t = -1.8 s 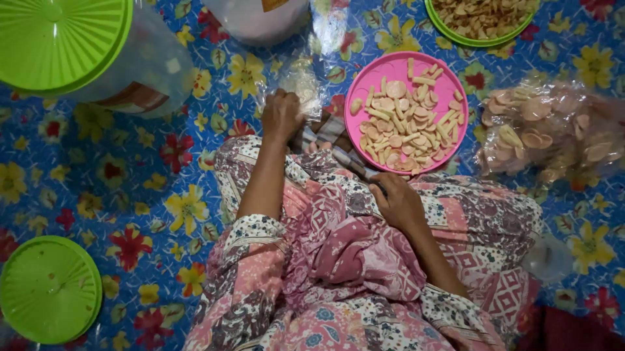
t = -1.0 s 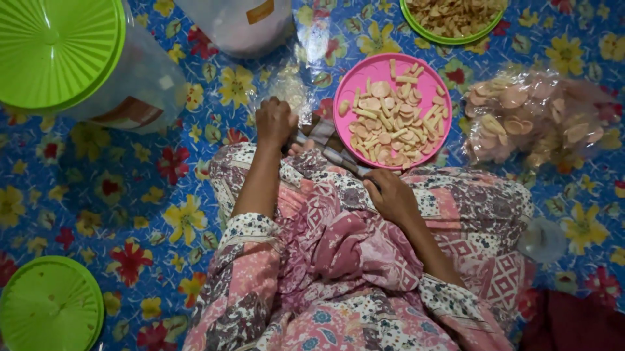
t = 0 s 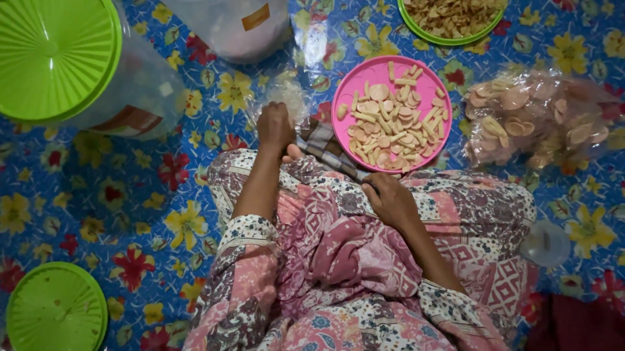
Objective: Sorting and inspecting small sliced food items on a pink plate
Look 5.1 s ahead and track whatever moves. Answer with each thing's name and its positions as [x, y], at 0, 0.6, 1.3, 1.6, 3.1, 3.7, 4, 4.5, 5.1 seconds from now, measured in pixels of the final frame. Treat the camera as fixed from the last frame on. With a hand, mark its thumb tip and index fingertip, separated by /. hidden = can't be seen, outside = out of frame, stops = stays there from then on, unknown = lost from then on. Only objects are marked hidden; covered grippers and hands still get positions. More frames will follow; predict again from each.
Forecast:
small clear plastic bag: [283, 102] [253, 93] [378, 151] [376, 151] [379, 159] [379, 159] [375, 156] stops
left hand: [291, 120]/[284, 116] [253, 100]/[238, 96] [371, 149]/[368, 138] [361, 135]/[361, 136] [375, 164]/[384, 158] [379, 158]/[376, 156] [376, 151]/[373, 151] [378, 153]/[371, 154] [370, 151]/[374, 132]
right hand: [364, 187]/[363, 182] [362, 190]/[362, 182] [394, 150]/[393, 145] [392, 151]/[392, 148] [383, 159]/[386, 152] [374, 164]/[376, 159] [377, 160]/[380, 157] [383, 159]/[377, 157] [389, 167]/[388, 158]

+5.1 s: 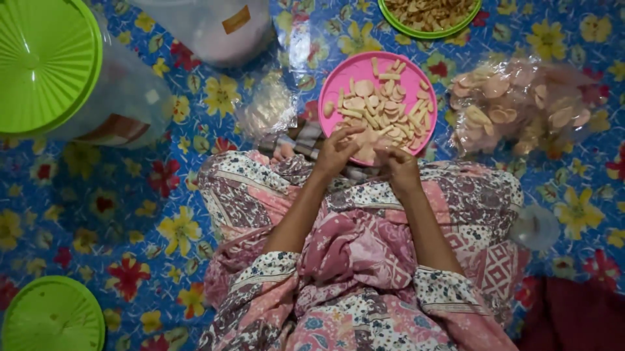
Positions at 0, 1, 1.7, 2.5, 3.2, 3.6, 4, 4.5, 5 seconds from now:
small clear plastic bag: [367, 146] [373, 148] [359, 131] [367, 142] [372, 147] [372, 144] [373, 143] [373, 143] [362, 136]
left hand: [360, 144]/[363, 125] [372, 152]/[370, 134] [350, 124]/[344, 117] [362, 143]/[361, 131] [365, 146]/[363, 135] [365, 143]/[362, 134] [367, 143]/[366, 133] [370, 151]/[369, 136] [355, 135]/[352, 124]
right hand: [380, 159]/[379, 150] [383, 154]/[380, 147] [378, 149]/[378, 140] [393, 139]/[397, 138] [380, 146]/[384, 142] [384, 143]/[388, 139] [377, 144]/[381, 139] [376, 146]/[380, 144] [392, 145]/[394, 140]

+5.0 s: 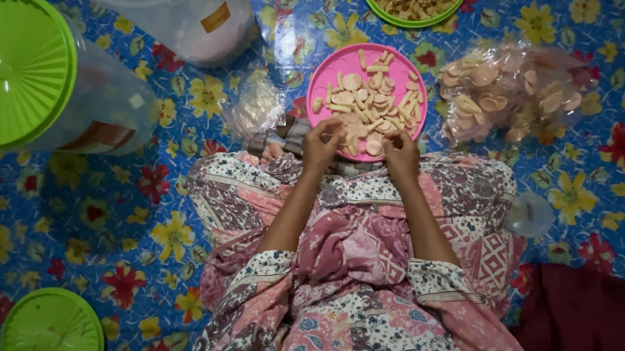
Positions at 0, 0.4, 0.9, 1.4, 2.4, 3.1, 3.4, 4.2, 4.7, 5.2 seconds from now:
small clear plastic bag: [353, 133] [355, 133] [360, 136] [363, 138] [362, 137] [359, 138] [362, 138] [357, 147] [360, 139] [522, 81]
left hand: [345, 131]/[342, 121] [344, 131]/[340, 120] [351, 138]/[352, 124] [358, 143]/[353, 128] [353, 139]/[352, 113] [355, 138]/[353, 123] [363, 145]/[358, 130] [353, 140]/[348, 140] [339, 123]/[342, 123] [346, 127]/[349, 124]
right hand: [384, 140]/[386, 135] [372, 154]/[376, 142] [370, 139]/[373, 130] [369, 140]/[371, 131] [370, 141]/[373, 132] [367, 141]/[374, 127] [366, 140]/[367, 135] [366, 150]/[370, 149] [376, 145]/[375, 145] [545, 86]/[533, 92]

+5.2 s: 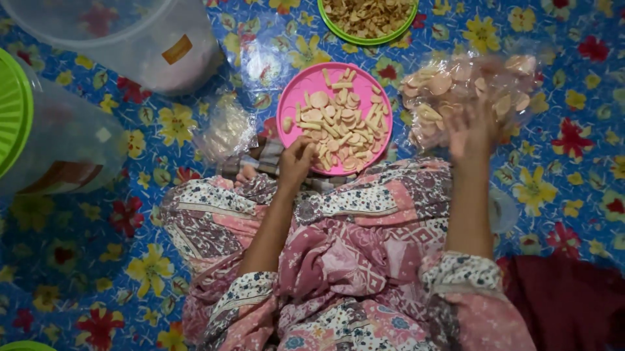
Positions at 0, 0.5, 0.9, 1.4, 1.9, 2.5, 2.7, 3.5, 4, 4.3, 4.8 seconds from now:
small clear plastic bag: hidden hidden hidden hidden [233, 127] [234, 126] [231, 125] [336, 140] [342, 147] [336, 144] [335, 144]
left hand: [314, 144]/[317, 140] [310, 145]/[317, 137] [285, 138]/[287, 129] [240, 142]/[216, 133] [241, 143]/[217, 132] [228, 138]/[226, 135] [226, 130]/[221, 131] [327, 147]/[326, 145] [356, 177]/[336, 140] [325, 147]/[323, 141] [228, 127]/[227, 113]
right hand: [488, 93]/[480, 98] [348, 155]/[349, 148] [357, 154]/[356, 148] [353, 154]/[353, 148] [349, 153]/[348, 147] [349, 154]/[349, 148] [349, 153]/[349, 147] [343, 156]/[347, 159] [350, 147]/[353, 153] stops

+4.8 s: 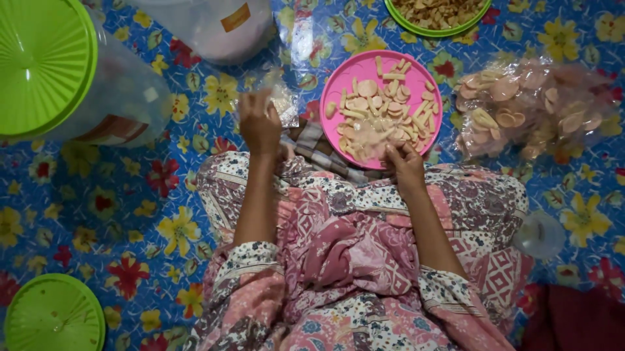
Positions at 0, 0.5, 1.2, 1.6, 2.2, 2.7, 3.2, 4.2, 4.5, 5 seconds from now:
small clear plastic bag: [373, 138] [371, 142] [371, 145] [374, 149] [373, 156] [383, 143] [373, 139] [371, 148] stops
left hand: [270, 105]/[271, 91] [370, 157]/[366, 139] [366, 148]/[365, 144] [368, 154]/[369, 142] [365, 148]/[365, 142] [278, 100]/[274, 85] [365, 143]/[365, 135] [367, 149]/[361, 149] [371, 150]/[363, 153] [352, 141]/[354, 132]
right hand: [388, 147]/[389, 147] [383, 148]/[385, 139] [388, 144]/[384, 138] [377, 154]/[382, 139] [384, 149]/[386, 148] [395, 145]/[394, 141] [385, 147]/[387, 140] [378, 153]/[383, 152] [384, 157]/[373, 152] [382, 160]/[379, 154]

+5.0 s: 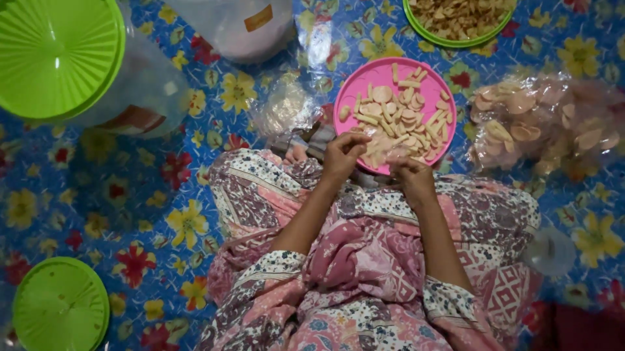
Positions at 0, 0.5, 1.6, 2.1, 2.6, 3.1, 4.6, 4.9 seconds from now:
left hand: [365, 146]/[368, 137] [383, 166]/[383, 151] [373, 150]/[371, 138] [378, 158]/[377, 146] [380, 160]/[379, 147] [381, 161]/[381, 148] [358, 147]/[362, 132] [357, 144]/[365, 131]
right hand: [394, 166]/[391, 160] [391, 168]/[386, 158] [399, 152]/[399, 144] [398, 160]/[396, 153] [395, 157]/[394, 150] [387, 156]/[389, 149] [379, 164]/[380, 157] [386, 155]/[385, 150]

